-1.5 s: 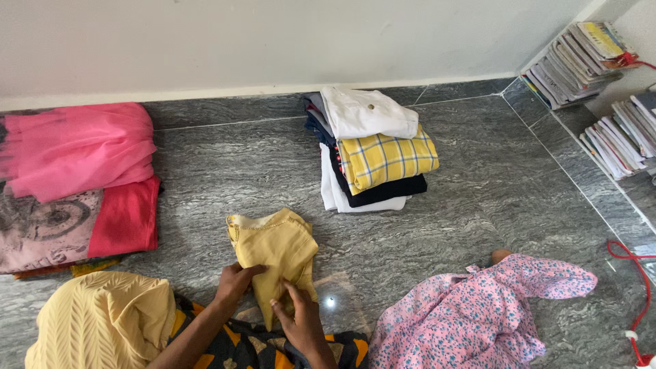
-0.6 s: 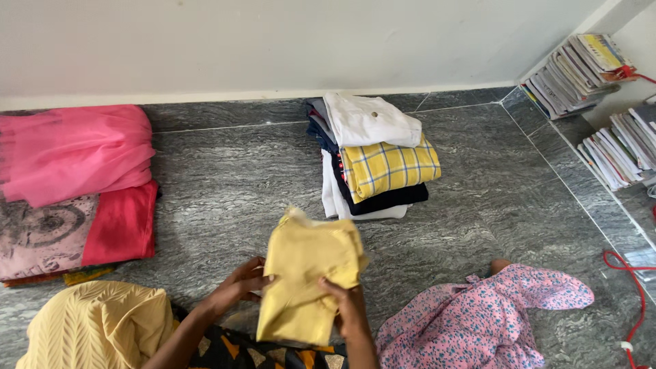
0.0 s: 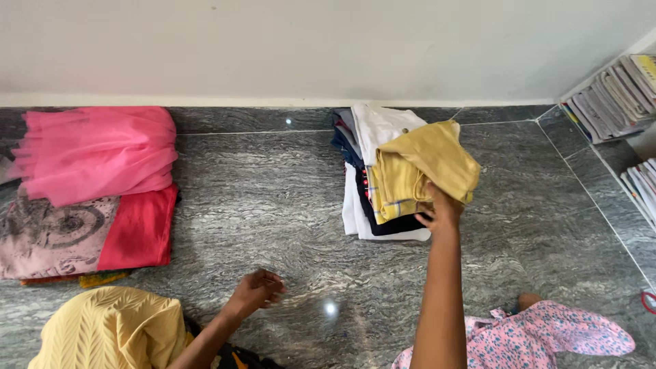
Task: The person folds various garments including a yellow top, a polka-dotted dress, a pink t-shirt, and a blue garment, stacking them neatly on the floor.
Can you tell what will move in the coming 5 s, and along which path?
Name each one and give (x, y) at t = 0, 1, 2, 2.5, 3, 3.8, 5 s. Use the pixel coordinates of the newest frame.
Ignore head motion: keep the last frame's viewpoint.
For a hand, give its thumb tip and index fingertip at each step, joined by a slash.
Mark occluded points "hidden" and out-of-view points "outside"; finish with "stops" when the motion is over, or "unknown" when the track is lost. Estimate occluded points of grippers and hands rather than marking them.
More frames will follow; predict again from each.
polka-dot dress with pink tulle skirt: (100, 153) (100, 153) (100, 153) (100, 153) (101, 148) (337, 262) (304, 270)
left hand: (280, 281)/(279, 282) (281, 273)/(277, 273) (199, 190)/(178, 154) (184, 181)/(171, 177) (128, 182)/(127, 173) (286, 243)/(290, 237) (295, 303)/(305, 283)
right hand: (429, 184)/(434, 189) (396, 150)/(429, 143) (317, 272)/(340, 252) (316, 272)/(341, 252) (317, 272)/(340, 251) (372, 304)/(373, 291) (358, 321)/(360, 317)

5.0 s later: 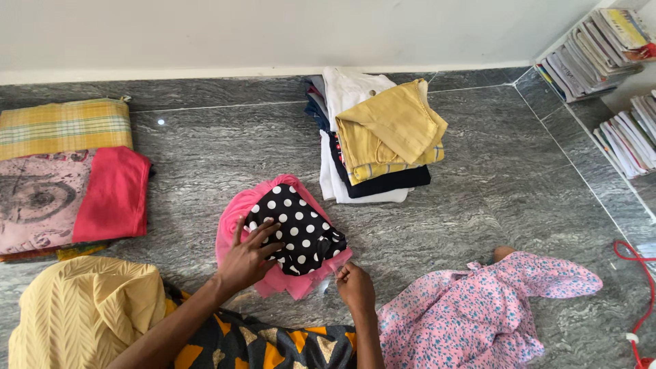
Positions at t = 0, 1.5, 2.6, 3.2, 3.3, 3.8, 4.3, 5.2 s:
polka-dot dress with pink tulle skirt: (284, 234) (256, 220) (267, 228) (302, 240) (303, 239) (298, 239) stops
left hand: (276, 263)/(285, 244) (206, 193)/(203, 199) (250, 245)/(233, 213) (272, 266)/(268, 263) (268, 255)/(264, 254) (251, 236)/(247, 223) (241, 206)/(244, 215) (244, 228)/(241, 231)
right hand: (340, 280)/(342, 276) (344, 277)/(344, 275) (276, 299)/(279, 268) (369, 280)/(383, 262) (360, 268)/(370, 250) (298, 278)/(303, 264) (303, 281)/(310, 275) (299, 290)/(295, 278)

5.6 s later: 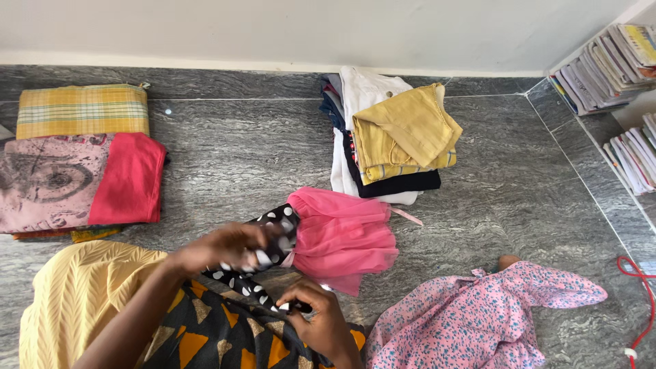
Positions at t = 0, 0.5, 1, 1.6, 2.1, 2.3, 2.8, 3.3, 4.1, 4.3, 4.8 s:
left hand: (254, 265)/(266, 252) (277, 237)/(268, 237) (270, 263)/(286, 260) (256, 272)/(276, 249) (257, 260)/(263, 249) (246, 250)/(254, 240) (237, 230)/(240, 226) (232, 237)/(239, 230) (228, 235)/(236, 228) (238, 235)/(247, 226) (281, 266)/(279, 252)
right hand: (291, 311)/(282, 302) (293, 315)/(287, 305) (288, 313)/(287, 305) (315, 321)/(319, 306) (313, 291)/(317, 283) (328, 277)/(331, 272) (367, 276)/(370, 272) (339, 276)/(340, 277) (315, 298)/(311, 295) (333, 281)/(334, 281) (352, 248)/(357, 241)

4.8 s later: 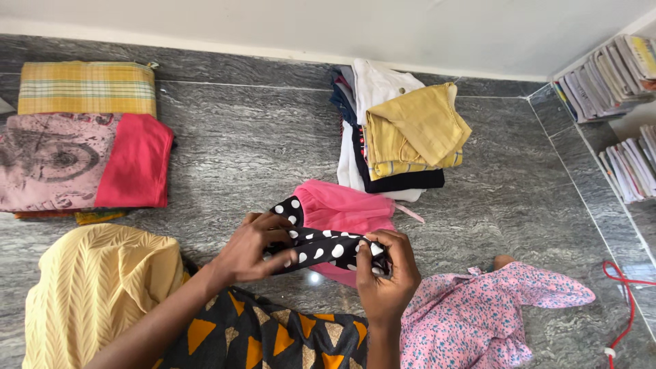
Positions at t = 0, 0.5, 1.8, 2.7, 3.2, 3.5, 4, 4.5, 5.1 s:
polka-dot dress with pink tulle skirt: (326, 230) (325, 233) (312, 236) (295, 246) (307, 249) (315, 248) (301, 247) (277, 262) (271, 263)
left hand: (288, 258)/(286, 244) (261, 238)/(267, 227) (234, 253)/(242, 231) (238, 237)/(242, 239) (257, 195)/(276, 220) (286, 247)/(283, 220) (224, 169)/(247, 176) (251, 224)/(246, 198) (217, 211)/(216, 191)
right hand: (365, 244)/(371, 237) (384, 283)/(389, 277) (346, 252)/(357, 243) (245, 283)/(253, 247) (313, 268)/(305, 244) (328, 257)/(336, 247) (262, 273)/(266, 267) (291, 280)/(303, 256) (327, 302)/(346, 264)

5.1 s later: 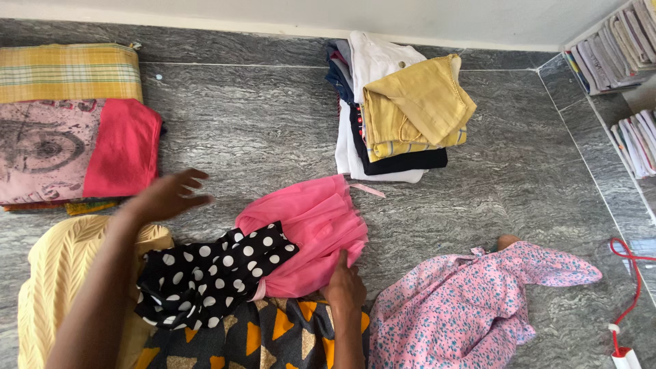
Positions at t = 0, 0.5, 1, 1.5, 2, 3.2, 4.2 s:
left hand: (209, 200)/(207, 179) (201, 203)/(190, 172) (311, 272)/(301, 236) (301, 249)/(309, 228) (304, 253)/(306, 227) (302, 259)/(293, 220) (291, 244)/(296, 237)
right hand: (326, 289)/(345, 250) (345, 265)/(343, 260) (328, 241)/(328, 230) (313, 247)/(320, 215) (355, 201)/(355, 188) (314, 236)/(309, 210) (194, 332)/(194, 296)

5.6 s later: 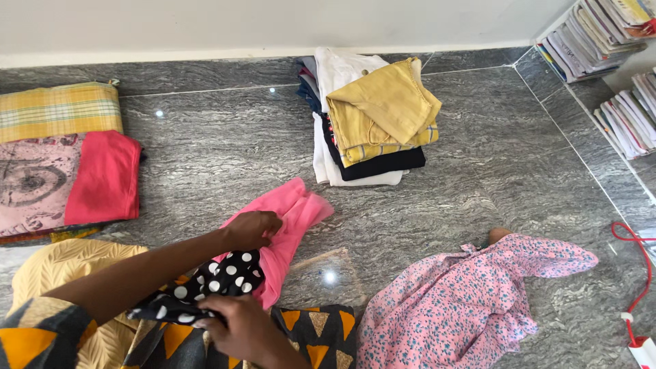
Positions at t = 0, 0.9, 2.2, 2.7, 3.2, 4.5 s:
polka-dot dress with pink tulle skirt: (254, 256) (271, 233) (267, 232) (268, 229) (273, 230) (296, 225)
left hand: (266, 245)/(268, 236) (258, 245)/(269, 229) (243, 220)/(227, 210) (242, 220)/(229, 218) (240, 211)/(227, 214) (262, 224)/(292, 232)
right hand: (201, 323)/(198, 307) (301, 204)/(299, 198) (248, 227)/(268, 203) (242, 277)/(260, 231) (265, 261)/(271, 241) (312, 246)/(309, 231)

